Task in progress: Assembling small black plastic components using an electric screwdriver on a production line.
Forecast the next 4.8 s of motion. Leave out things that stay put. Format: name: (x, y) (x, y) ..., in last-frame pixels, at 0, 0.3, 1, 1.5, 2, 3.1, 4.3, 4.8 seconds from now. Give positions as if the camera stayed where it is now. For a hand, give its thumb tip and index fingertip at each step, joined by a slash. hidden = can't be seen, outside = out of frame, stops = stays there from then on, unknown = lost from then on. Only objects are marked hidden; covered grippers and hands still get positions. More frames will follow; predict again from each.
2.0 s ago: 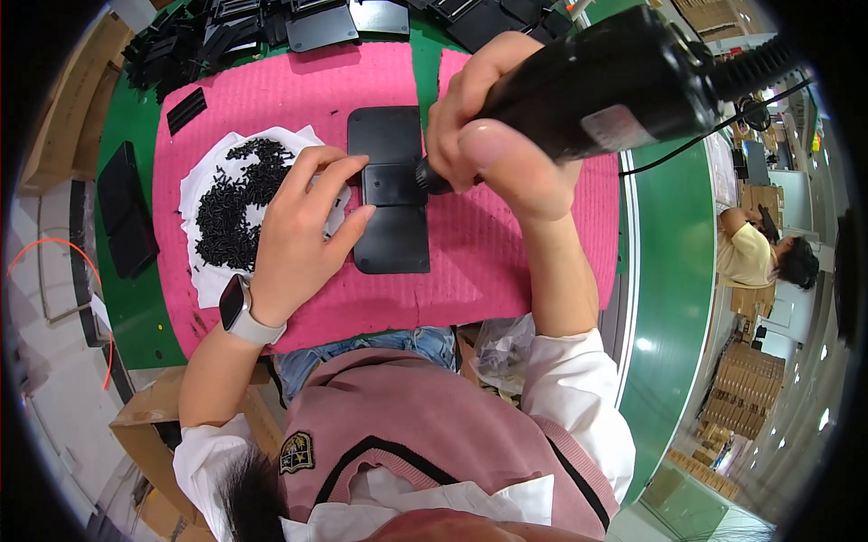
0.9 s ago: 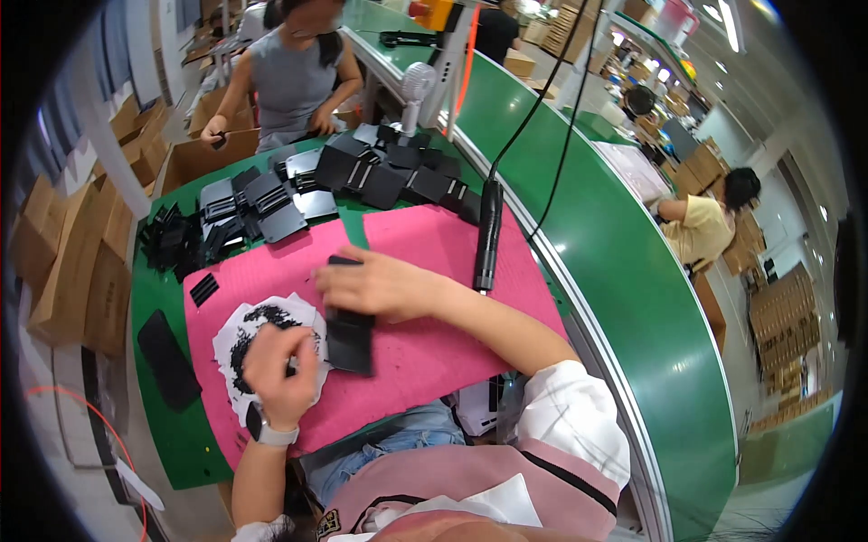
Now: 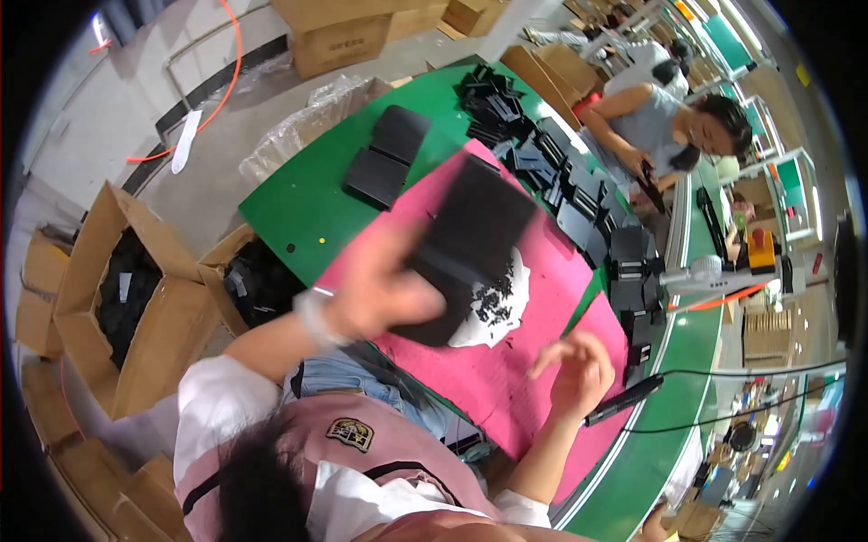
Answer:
black electric screwdriver: (624, 400) (624, 400) (624, 400) (624, 400) (624, 400) (624, 400) (646, 386) (672, 402)
black hinged plastic stand: (461, 251) (135, 276) hidden hidden hidden hidden hidden hidden
black hinged plastic stand: (580, 207) (580, 207) (539, 192) (437, 170) (455, 200) (563, 329) (577, 346) (577, 346)
small black ribbed cover plate: (485, 169) (485, 169) (485, 169) (478, 167) (494, 190) (564, 329) (555, 346) (555, 346)
left hand: (390, 287)/(407, 244) (113, 260)/(104, 252) (395, 177)/(415, 169) (422, 144)/(432, 137) (444, 169)/(457, 163) (483, 269)/(491, 255) (493, 253)/(491, 247) (536, 346)/(535, 344)
right hand: (597, 357)/(575, 332) (552, 319)/(545, 314) (546, 247)/(552, 204) (482, 181)/(478, 150) (502, 215)/(506, 197) (556, 347)/(567, 334) (652, 379)/(653, 360) (710, 443)/(720, 375)

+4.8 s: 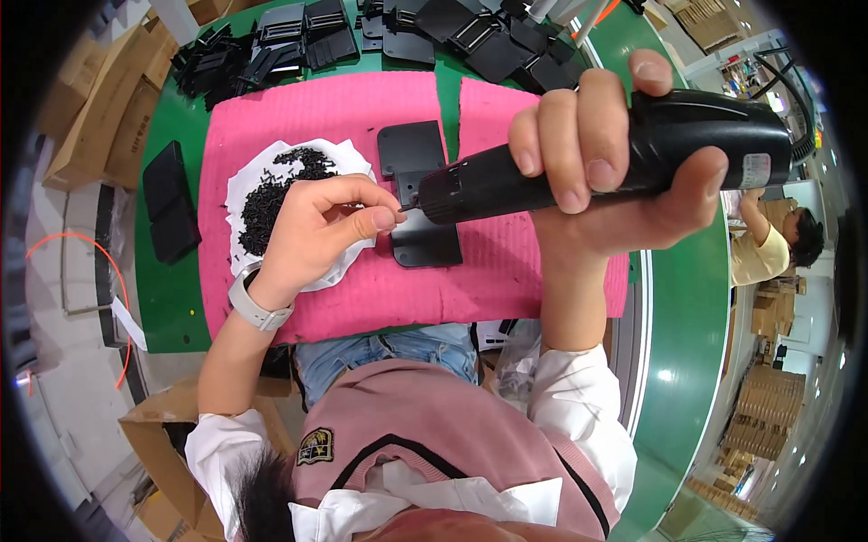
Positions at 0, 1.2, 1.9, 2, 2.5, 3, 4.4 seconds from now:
black electric screwdriver: (604, 156) (511, 87) (448, 77) (445, 77) (549, 102) (552, 132) (554, 93)
black hinged plastic stand: (416, 176) (423, 199) (422, 205) (420, 205) (417, 198) stops
left hand: (390, 218)/(395, 213) (402, 197)/(388, 205) (402, 199)/(385, 207) (402, 199)/(385, 206) (393, 196)/(388, 194) (400, 210)/(394, 200) (405, 214)/(394, 173)
right hand: (747, 189)/(659, 46) (411, 117)/(422, 80) (367, 127)/(377, 98) (366, 128)/(375, 101) (554, 81)/(490, 49) (640, 106)/(568, 55) (491, 93)/(479, 76)

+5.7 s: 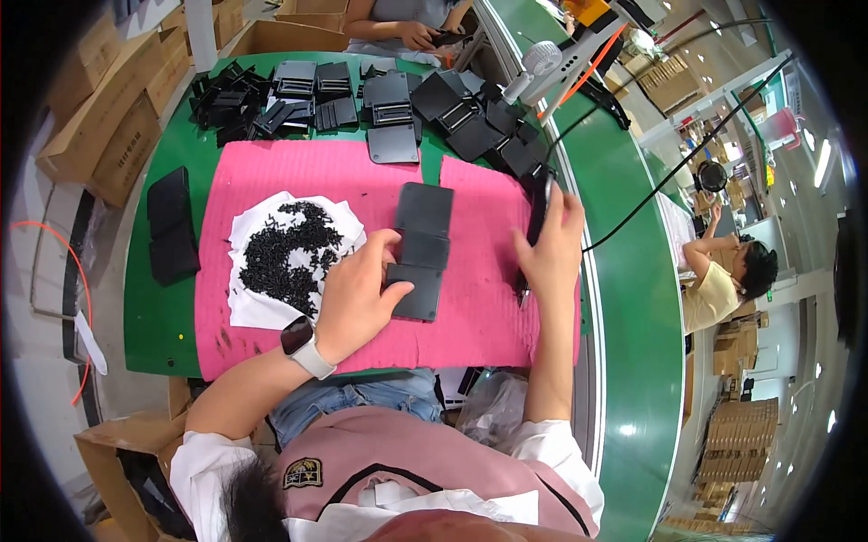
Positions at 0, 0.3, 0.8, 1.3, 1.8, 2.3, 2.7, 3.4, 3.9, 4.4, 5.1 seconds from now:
black electric screwdriver: (536, 228) (552, 239) stops
black hinged plastic stand: (419, 252) (400, 297) (313, 289) (120, 467) hidden hidden hidden hidden hidden hidden hidden
black hinged plastic stand: (391, 118) (391, 118) (391, 118) (384, 115) (341, 147) (156, 217) (192, 226) (231, 224) (236, 230) (243, 235) (411, 259)
small black ribbed cover plate: hidden hidden hidden hidden hidden hidden (211, 137) (209, 217) (217, 228) (228, 232) (405, 254)
left hand: (407, 288)/(396, 242) (399, 278)/(395, 245) (272, 255)/(287, 248) (102, 483)/(105, 470) (106, 305)/(116, 277) (125, 212)/(136, 198) (161, 209)/(180, 193) (209, 213)/(222, 190) (212, 212)/(232, 197) (230, 221)/(237, 199) (293, 248)/(286, 234)
right hand: (516, 234)/(547, 194) (442, 309)/(425, 261) (363, 283)/(370, 296) (371, 131)/(403, 92) (332, 193)/(371, 121) (233, 146)/(223, 125) (244, 134)/(238, 120) (248, 224)/(243, 202) (255, 206)/(256, 201) (259, 214)/(261, 183) (432, 239)/(434, 231)

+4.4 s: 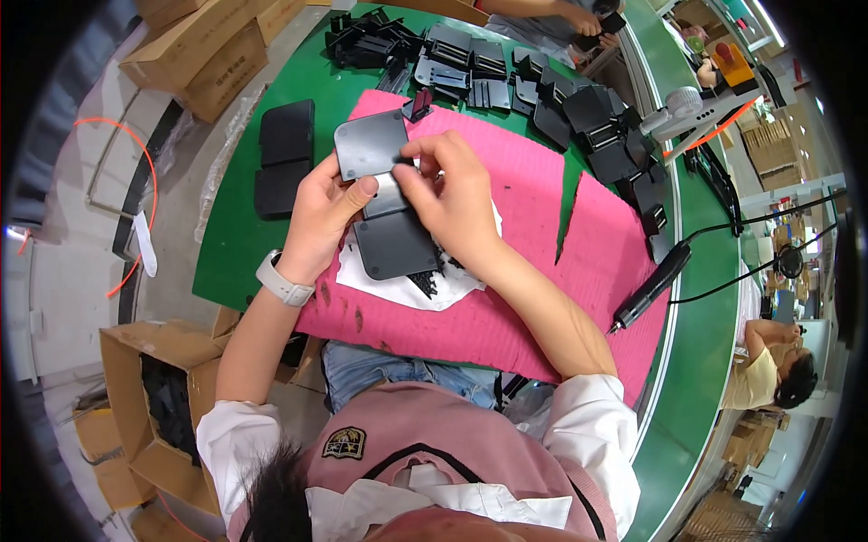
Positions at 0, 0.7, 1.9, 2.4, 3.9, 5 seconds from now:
black electric screwdriver: (652, 286) (652, 286) (704, 278) (687, 296) (683, 254) (668, 237)
black hinged plastic stand: (384, 195) (539, 268) (551, 267) (551, 267) (538, 269) hidden
small black ribbed cover plate: (387, 194) (549, 267) (572, 271) stops
left hand: (369, 175)/(374, 151) (421, 219)/(419, 203) (534, 285)/(538, 280) (527, 287)/(529, 280) (526, 263)/(513, 269) unknown
right hand: (399, 175)/(409, 144) (559, 252)/(557, 243) (719, 273)/(699, 208) (723, 305)/(708, 246) (635, 242)/(635, 207) (605, 236)/(606, 212)

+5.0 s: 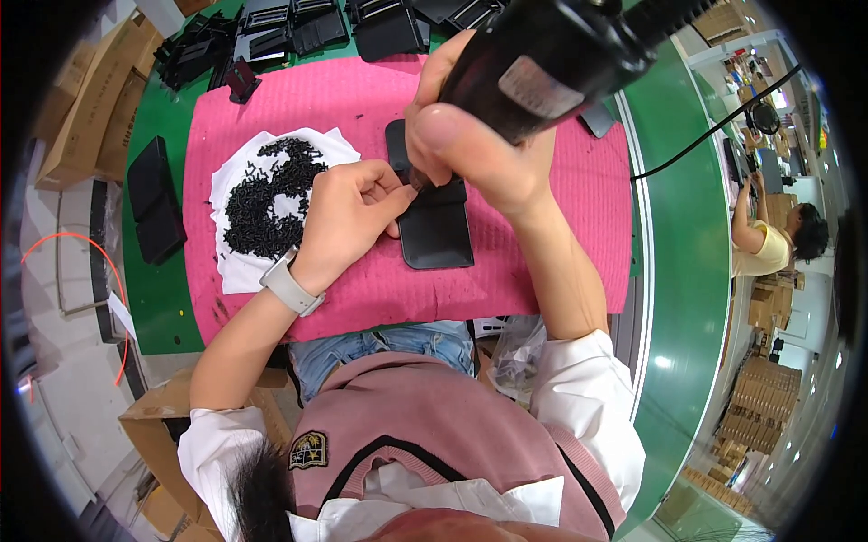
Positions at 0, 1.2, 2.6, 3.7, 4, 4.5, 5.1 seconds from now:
black electric screwdriver: (522, 79) (582, 118) (612, 119) (600, 176) stops
black hinged plastic stand: hidden (431, 191) (432, 192) (360, 175) (224, 270) (147, 414) hidden
black hinged plastic stand: (384, 20) (384, 20) (384, 20) (384, 20) (384, 20) (394, 13) (399, 6)
right hand: (413, 124)/(423, 90) (672, 106)/(588, 46) (583, 111)/(556, 63) (355, 182)/(397, 163) (282, 216)/(310, 251) (408, 29)/(439, 18) (422, 7)/(418, 16)

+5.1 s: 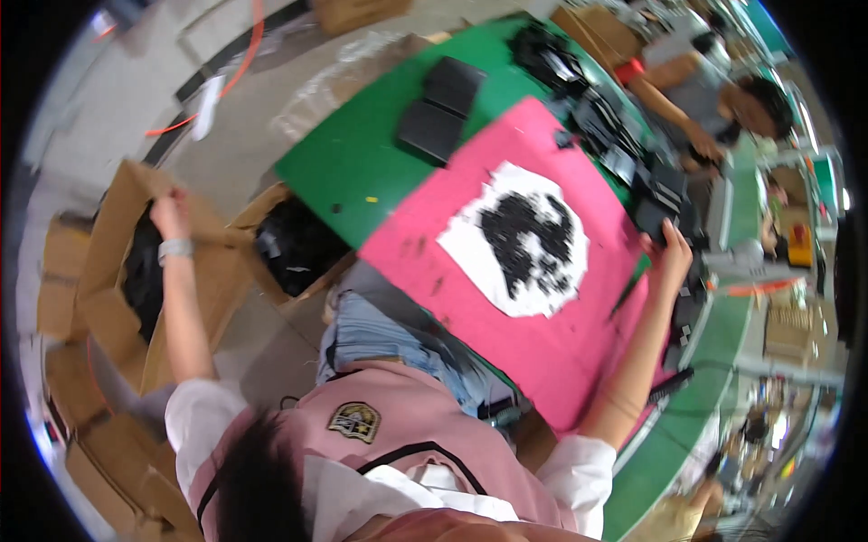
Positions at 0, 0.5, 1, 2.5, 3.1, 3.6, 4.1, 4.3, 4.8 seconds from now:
black electric screwdriver: (670, 385) (670, 385) (670, 385) (670, 385) (670, 385) (670, 385) (656, 394) (648, 392) (692, 372)
black hinged plastic stand: (660, 203) (586, 207) (497, 101) (550, 204) (557, 217) (594, 321) stops
small black ribbed cover plate: hidden hidden hidden (586, 191) (570, 218) (603, 320) stops
left hand: (171, 187)/(175, 185) (594, 206)/(602, 181) (485, 73)/(494, 73) (560, 184)/(564, 183) (564, 206)/(566, 196) (539, 239)/(552, 220) (544, 214)/(545, 204) (545, 217)/(544, 210) (546, 204)/(546, 199)
right hand: (670, 220)/(661, 220) (585, 272)/(581, 245) (595, 166)/(598, 155) (581, 219)/(595, 198) (555, 243)/(578, 222) (593, 338)/(612, 325) (671, 377)/(688, 381) (657, 370)/(669, 386) (712, 372)/(706, 338)

